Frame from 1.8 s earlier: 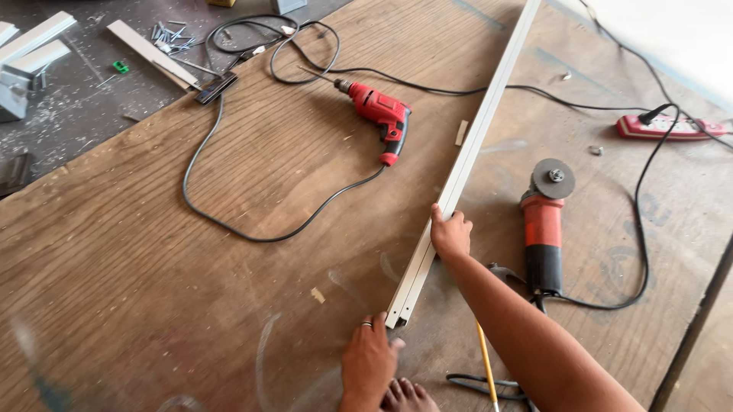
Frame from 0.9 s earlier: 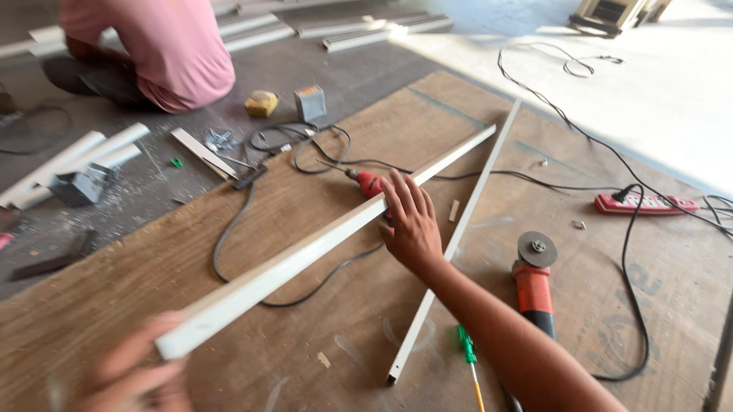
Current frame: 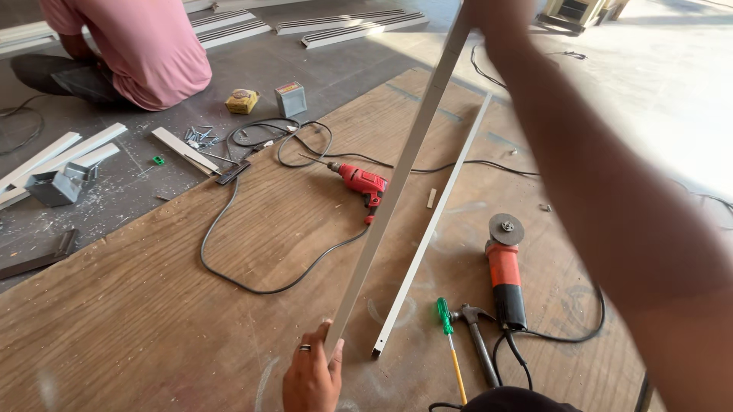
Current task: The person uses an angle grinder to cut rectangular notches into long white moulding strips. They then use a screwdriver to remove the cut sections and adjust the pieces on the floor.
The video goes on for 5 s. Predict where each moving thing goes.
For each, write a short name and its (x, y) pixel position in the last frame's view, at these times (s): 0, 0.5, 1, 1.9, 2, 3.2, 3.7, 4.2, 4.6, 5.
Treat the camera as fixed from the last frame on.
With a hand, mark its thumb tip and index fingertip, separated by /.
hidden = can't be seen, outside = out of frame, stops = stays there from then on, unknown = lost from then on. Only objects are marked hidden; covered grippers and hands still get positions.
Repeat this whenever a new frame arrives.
long white moulding strip: (401, 174) (438, 190) (427, 166) (172, 270) (174, 287) (172, 312) (217, 333) (221, 327) (218, 329) (204, 332)
long white moulding strip: (438, 215) (438, 215) (437, 165) (176, 261) (177, 278) (171, 307) (219, 328) (224, 321) (223, 322) (207, 325)
left hand: (342, 337)/(328, 315) (389, 300)/(376, 286) (415, 313)/(393, 280) (298, 325)/(260, 315) (286, 331)/(247, 324) (270, 354)/(283, 333) (305, 394)/(315, 365) (321, 377)/(280, 341) (334, 387)/(289, 342) (329, 383)/(285, 342)
right hand: (423, 52)/(461, 28) (408, 231)/(425, 230) (409, 226)/(436, 221) (300, 327)/(288, 292) (301, 334)/(287, 302) outside (406, 410)/(404, 387) outside outside outside/(382, 390)

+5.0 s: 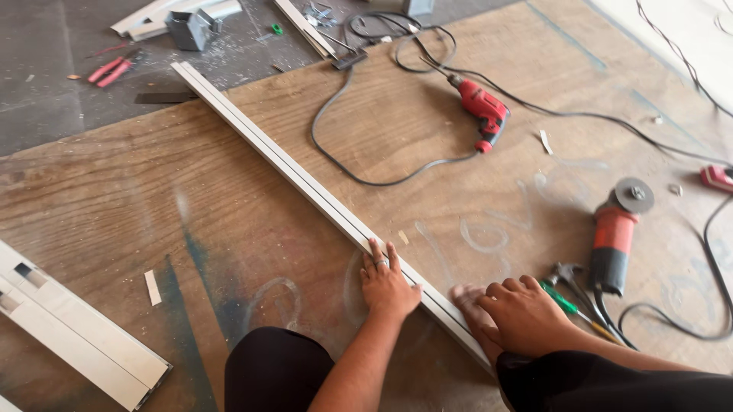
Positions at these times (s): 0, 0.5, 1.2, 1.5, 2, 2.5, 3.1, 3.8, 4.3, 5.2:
long white moulding strip: (324, 209) (315, 172) (317, 159) (317, 155) (302, 159) (298, 145) (332, 174) stops
long white moulding strip: (331, 203) (325, 164) (327, 153) (327, 149) (312, 154) (308, 139) (340, 167) stops
orange and black angle grinder: (615, 235) (615, 235) (638, 222) (638, 223) (460, 200) (392, 171) (418, 167) (412, 241) (403, 237) (376, 230)
small round metal lock nut: (636, 192) (636, 192) (658, 177) (652, 182) (448, 157) (377, 118) (416, 108) (385, 174) (381, 163) (373, 188)
left hand: (421, 285)/(387, 239) (420, 275)/(384, 229) (393, 202)/(352, 184) (392, 193)/(352, 176) (394, 216)/(357, 195) (387, 210)/(357, 185) (461, 197)/(418, 174) (402, 205)/(385, 201) (391, 200)/(368, 196) (376, 188)/(368, 185)
right hand: (484, 332)/(480, 302) (422, 298)/(415, 276) (617, 218)/(667, 233) (612, 230)/(639, 241) (461, 216)/(468, 203) (397, 176)/(403, 172) (416, 179)/(424, 174) (426, 253)/(429, 237) (386, 170)/(388, 155) (372, 198)/(360, 189)

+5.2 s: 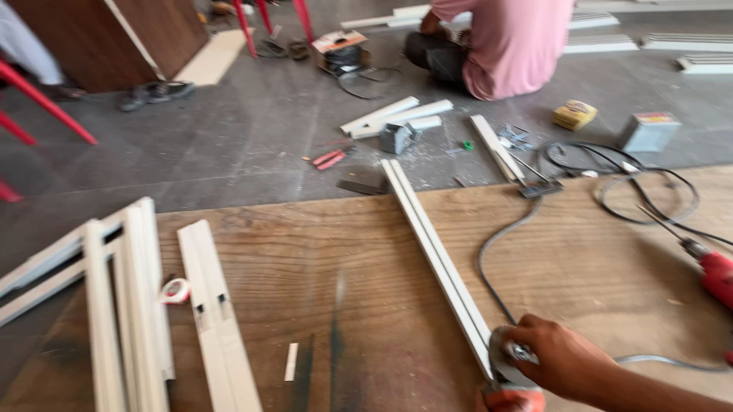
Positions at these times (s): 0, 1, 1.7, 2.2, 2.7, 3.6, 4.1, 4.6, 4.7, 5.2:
orange and black angle grinder: (512, 398) (539, 381) outside outside outside outside (526, 410) stops
small round metal lock nut: (521, 351) (550, 361) (530, 326) (570, 295) (582, 359) (590, 328) (573, 318) (551, 316) (545, 318) (517, 319)
left hand: (524, 352)/(514, 339) (508, 345)/(507, 339) (534, 373)/(525, 363) (533, 374)/(522, 360) (537, 378)/(523, 359) (534, 372)/(533, 366) (526, 369)/(522, 362) (532, 377)/(523, 364) stops
right hand: (516, 363)/(504, 343) (559, 367)/(524, 359) (532, 340)/(522, 316) (560, 310)/(550, 295) (545, 337)/(558, 349) (594, 334)/(580, 310) (583, 327)/(562, 305) (556, 314)/(544, 304) (549, 324)/(537, 308) (520, 336)/(510, 309)

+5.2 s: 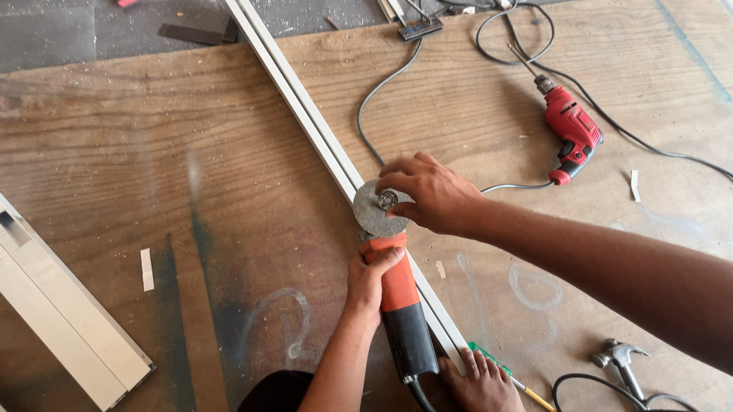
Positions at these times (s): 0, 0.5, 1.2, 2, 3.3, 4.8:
orange and black angle grinder: (396, 283) (397, 284) (397, 282) (396, 280) (397, 284) (407, 301)
small round metal lock nut: (387, 200) (384, 207) (386, 205) (381, 203) (379, 207) (404, 218)
right hand: (390, 216)/(380, 190) (393, 218)/(372, 204) (379, 222)/(391, 198) (377, 204)/(400, 200) (381, 215)/(402, 213) (386, 244)/(367, 197)

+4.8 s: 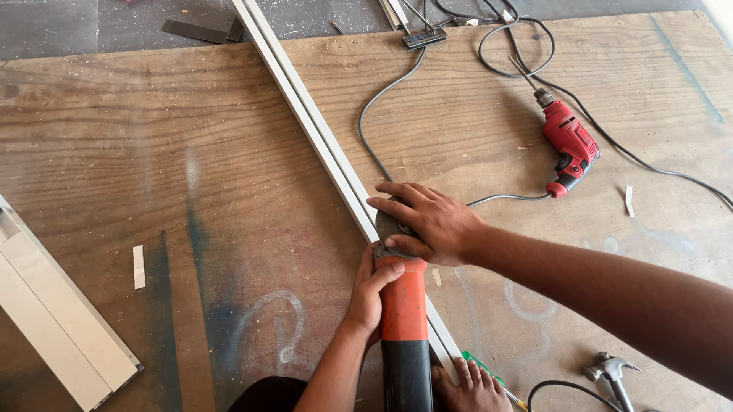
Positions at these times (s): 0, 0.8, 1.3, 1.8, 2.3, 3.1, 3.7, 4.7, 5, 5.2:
orange and black angle grinder: (404, 311) (407, 301) (404, 298) (403, 292) (400, 290) (396, 270) (381, 248) (397, 273) (460, 284) (473, 287)
small round metal lock nut: (405, 228) hidden hidden hidden hidden (349, 191) (330, 182) (347, 205) (423, 201) (446, 203)
left hand: (398, 266)/(396, 246) (397, 255)/(393, 237) (392, 251)/(389, 234) (389, 252)/(385, 233) (385, 241)/(379, 227) (387, 235)/(365, 214) (389, 226)/(395, 232) (405, 252)/(410, 248) (470, 283)/(485, 287) (489, 291)/(491, 287)
right hand: (386, 253)/(369, 205) (376, 237)/(364, 200) (382, 243)/(365, 215) (378, 247)/(359, 203) (374, 236)/(358, 199) (410, 318)/(399, 298) (473, 339)/(453, 281) (502, 350)/(459, 306) (489, 269)/(447, 274) (485, 271)/(447, 280)

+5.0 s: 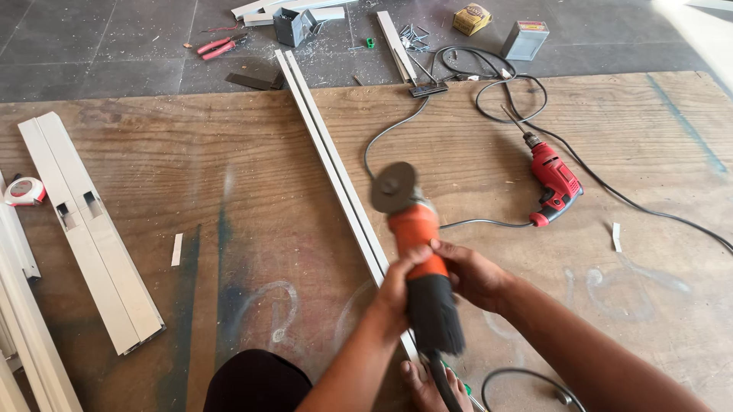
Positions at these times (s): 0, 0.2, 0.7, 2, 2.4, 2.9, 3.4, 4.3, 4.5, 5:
orange and black angle grinder: (420, 254) (434, 259) (443, 225) (421, 229) stops
small round metal lock nut: (391, 185) (412, 189) (401, 171) (367, 197) stops
left hand: (422, 248)/(442, 258) (439, 257)/(453, 263) (430, 261)/(424, 257) (408, 230)/(425, 234) stops
right hand: (442, 240)/(417, 252) (440, 243)/(416, 257) (431, 214)/(432, 216) (455, 399)/(445, 376) stops

